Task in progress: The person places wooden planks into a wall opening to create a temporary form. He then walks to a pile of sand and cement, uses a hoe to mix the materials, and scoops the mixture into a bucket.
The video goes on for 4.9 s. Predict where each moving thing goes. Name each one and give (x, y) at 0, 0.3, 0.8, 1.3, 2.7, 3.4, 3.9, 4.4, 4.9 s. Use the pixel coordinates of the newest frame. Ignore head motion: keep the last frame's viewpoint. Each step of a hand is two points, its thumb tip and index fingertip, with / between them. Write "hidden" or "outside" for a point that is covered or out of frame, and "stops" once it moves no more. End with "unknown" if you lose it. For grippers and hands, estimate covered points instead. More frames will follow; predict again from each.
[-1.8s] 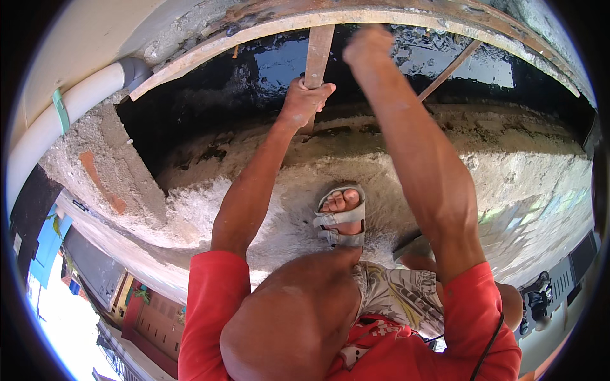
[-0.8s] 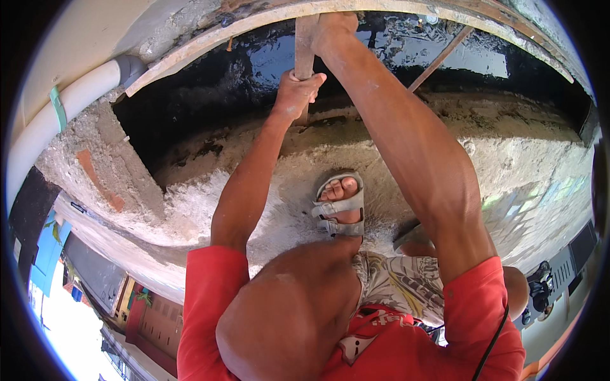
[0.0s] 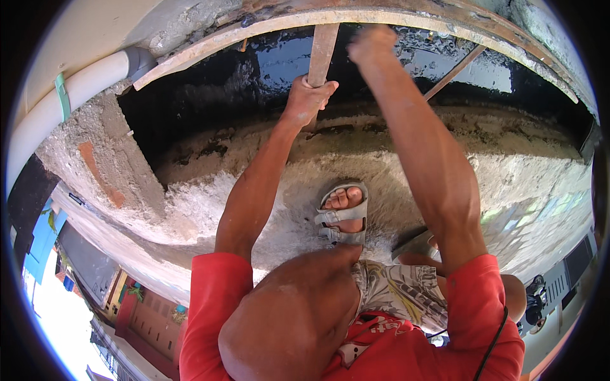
long wooden formwork board: (357, 14) (357, 14) (357, 14) (357, 14) (363, 27) (363, 32) (368, 36) (371, 28) outside
left hand: (334, 84)/(325, 93) (332, 84)/(322, 92) (330, 96)/(323, 97) (325, 113)/(319, 114) (243, 40)/(259, 23) (251, 41)/(271, 21) (252, 38)/(278, 17) (246, 22)/(275, 4) (249, 19)/(284, 13)
right hand: (372, 20)/(360, 21) (361, 19)/(350, 18) (374, 21)/(368, 25) (345, 6)/(334, 10) (435, 18)/(412, 10) (439, 23)/(421, 16) (443, 25)/(425, 15) (441, 22)/(417, 11) (424, 15)/outside

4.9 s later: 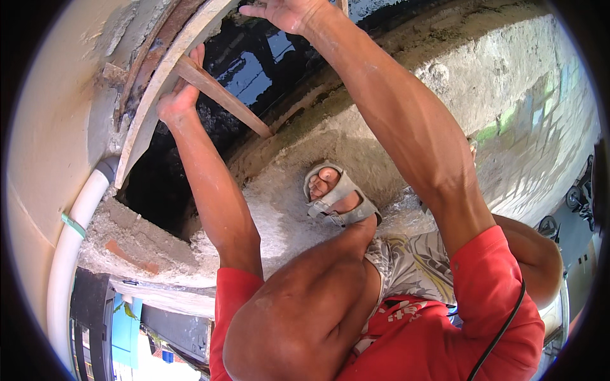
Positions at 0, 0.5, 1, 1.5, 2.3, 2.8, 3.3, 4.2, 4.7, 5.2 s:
long wooden formwork board: (198, 24) (243, 8) stops
left hand: (162, 83)/(184, 57) (168, 88)/(196, 66) (251, 91)/(249, 99) (250, 88)/(248, 98) (232, 107)/(219, 99) (286, 289)/(288, 279) outside (521, 322)/(515, 319) unknown
right hand: outside (297, 1)/(283, 2) outside (239, 16)/(235, 26) (329, 10)/(342, 23) (561, 129)/(558, 136) (509, 343)/(506, 337) (563, 283)/(561, 285) (577, 251)/(574, 252) unknown

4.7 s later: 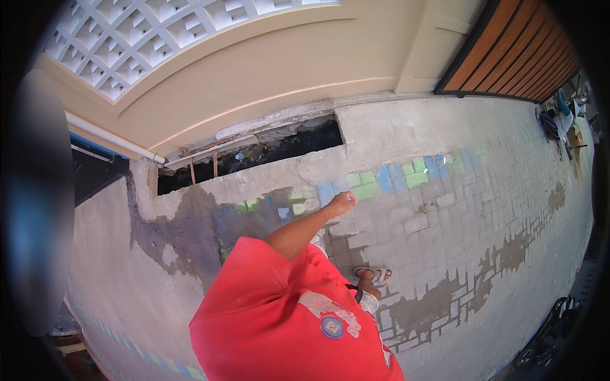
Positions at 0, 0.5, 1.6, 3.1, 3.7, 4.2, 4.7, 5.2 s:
left hand: (352, 203)/(350, 203) (388, 265)/(383, 268) (525, 217)/(522, 217) (572, 180)/(570, 180) (572, 186)/(571, 186) (579, 163)/(578, 163) (577, 170)/(577, 170) (580, 159)/(579, 159)
right hand: (376, 342)/(372, 344) (503, 295)/(503, 298) (550, 264)/(548, 263) (573, 225)/(572, 224) (582, 213)/(582, 211) (582, 200)/(581, 199) (586, 191)/(586, 190) (586, 189)/(585, 188)

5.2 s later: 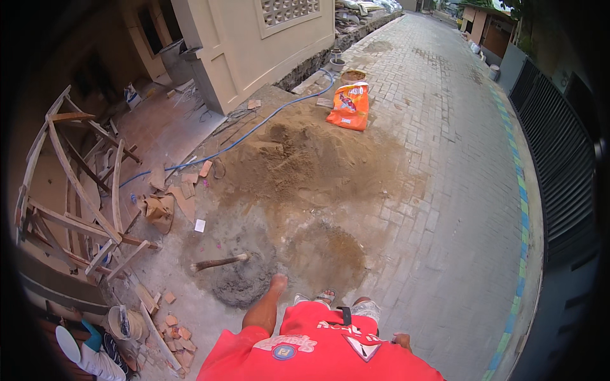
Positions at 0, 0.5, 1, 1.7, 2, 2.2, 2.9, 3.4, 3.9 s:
left hand: (282, 284)/(280, 284) (352, 208)/(350, 208) (381, 202)/(380, 205) (412, 142)/(412, 144) (423, 132)/(423, 135) (408, 103)/(407, 105) (405, 90)/(405, 92) (388, 70)/(387, 72) (375, 61)/(374, 62)
right hand: (394, 335)/(391, 334) (443, 256)/(440, 253) (472, 189)/(470, 189) (463, 121)/(460, 121) (452, 103)/(450, 103) (442, 93)/(440, 94) (424, 73)/(423, 75) (407, 56)/(405, 58) (404, 55)/(404, 58)

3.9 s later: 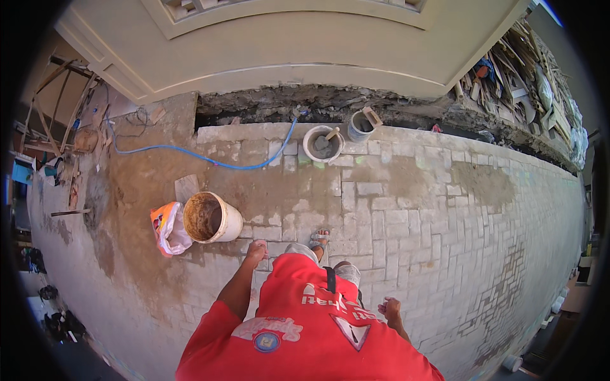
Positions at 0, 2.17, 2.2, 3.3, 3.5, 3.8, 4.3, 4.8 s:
wooden-handled mason's trowel: (325, 140) (325, 140) (325, 140) (340, 132) (349, 121) (332, 112) (265, 177) (202, 262)
left hand: (263, 246)/(266, 244) (345, 221)/(343, 223) (350, 227)/(348, 230) (375, 247)/(374, 251) (372, 235)/(372, 239) (384, 233)/(382, 234) (376, 272)/(375, 270) (283, 324)/(283, 322)
right hand: (389, 299)/(386, 297) (359, 116)/(355, 119) (358, 120)/(355, 123) (359, 130)/(360, 129) (371, 120)/(372, 121) (360, 107)/(356, 108) (286, 160)/(290, 165) (217, 248)/(221, 249)

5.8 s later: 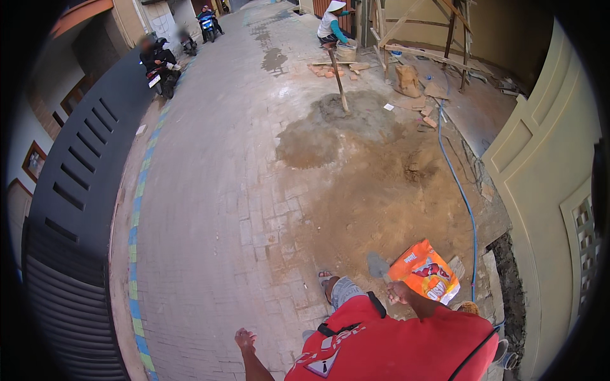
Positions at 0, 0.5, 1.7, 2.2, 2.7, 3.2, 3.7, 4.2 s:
wooden-handled mason's trowel: (381, 271) (322, 163) (301, 73) (304, 63) (316, 63) (333, 45) (324, 47) (323, 44)
left hand: (246, 332)/(246, 330) (254, 252)/(257, 254) (250, 122)/(251, 127) (244, 87)/(244, 91) (272, 67)/(272, 69) (293, 63)/(293, 65) (304, 52)/(305, 54) (311, 55)/(311, 56)
right hand: (387, 287)/(387, 289) (330, 186)/(331, 189) (304, 88)/(305, 90) (305, 77)/(305, 79) (316, 78)/(314, 79) (331, 59)/(331, 61) (318, 60)/(317, 61) (314, 56)/(313, 57)

